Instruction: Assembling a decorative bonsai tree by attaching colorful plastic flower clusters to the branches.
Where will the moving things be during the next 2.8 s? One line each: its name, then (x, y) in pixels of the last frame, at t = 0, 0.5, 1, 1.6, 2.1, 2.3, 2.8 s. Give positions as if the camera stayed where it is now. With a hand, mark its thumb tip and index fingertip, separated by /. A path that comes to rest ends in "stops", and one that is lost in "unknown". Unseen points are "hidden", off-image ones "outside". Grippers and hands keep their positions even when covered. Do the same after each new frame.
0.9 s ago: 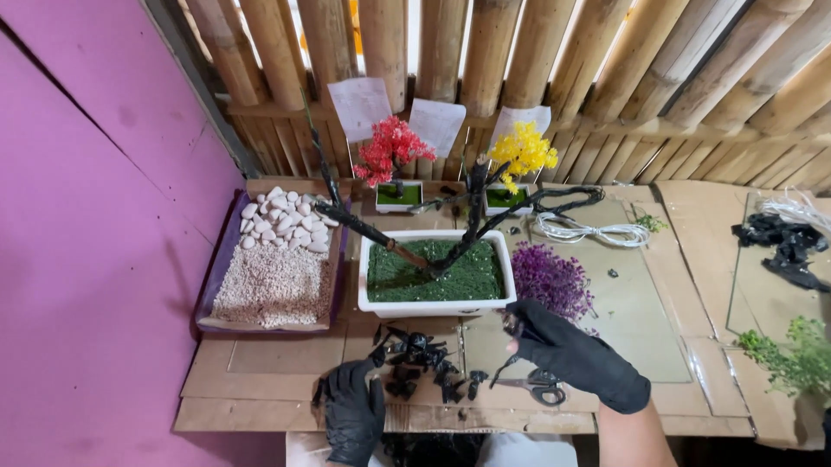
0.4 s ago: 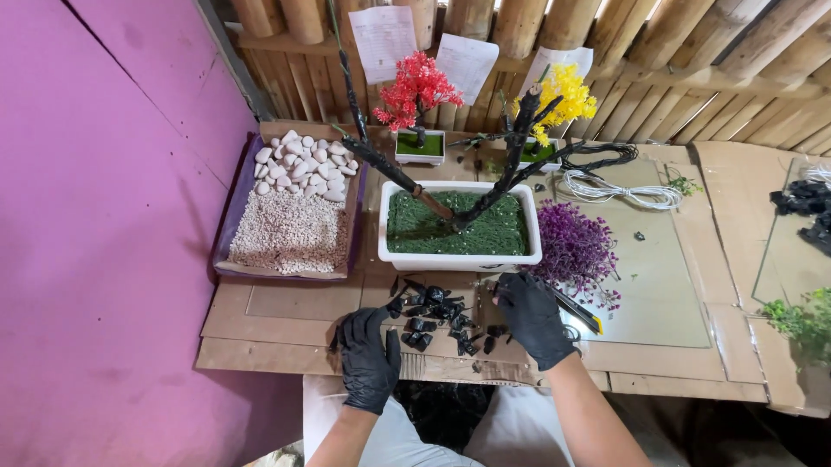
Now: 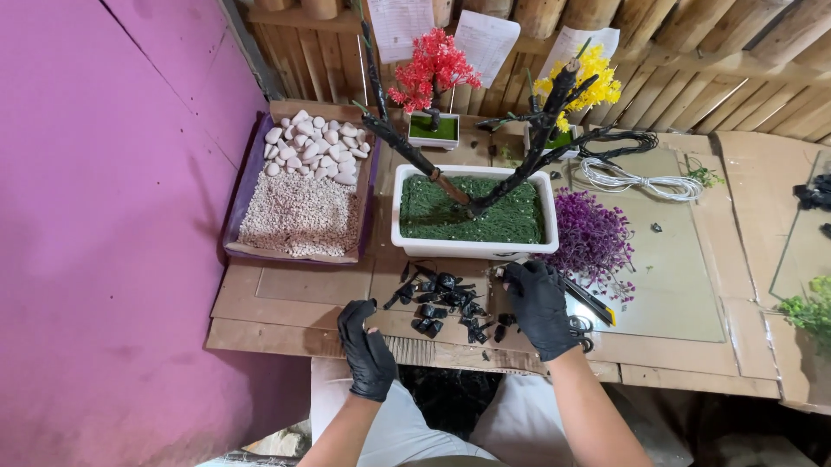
left hand: (369, 328)/(371, 307) (307, 332)/(313, 321) (386, 305)/(385, 304) (406, 298)/(406, 289) (401, 287)/(402, 285) (395, 283)/(397, 282) (403, 286)/(405, 287)
right hand: (509, 282)/(507, 265) (520, 314)/(514, 295) (518, 317)/(511, 304) (519, 317)/(511, 307) (523, 317)/(513, 306) (534, 319)/(536, 295) (551, 323)/(550, 304)

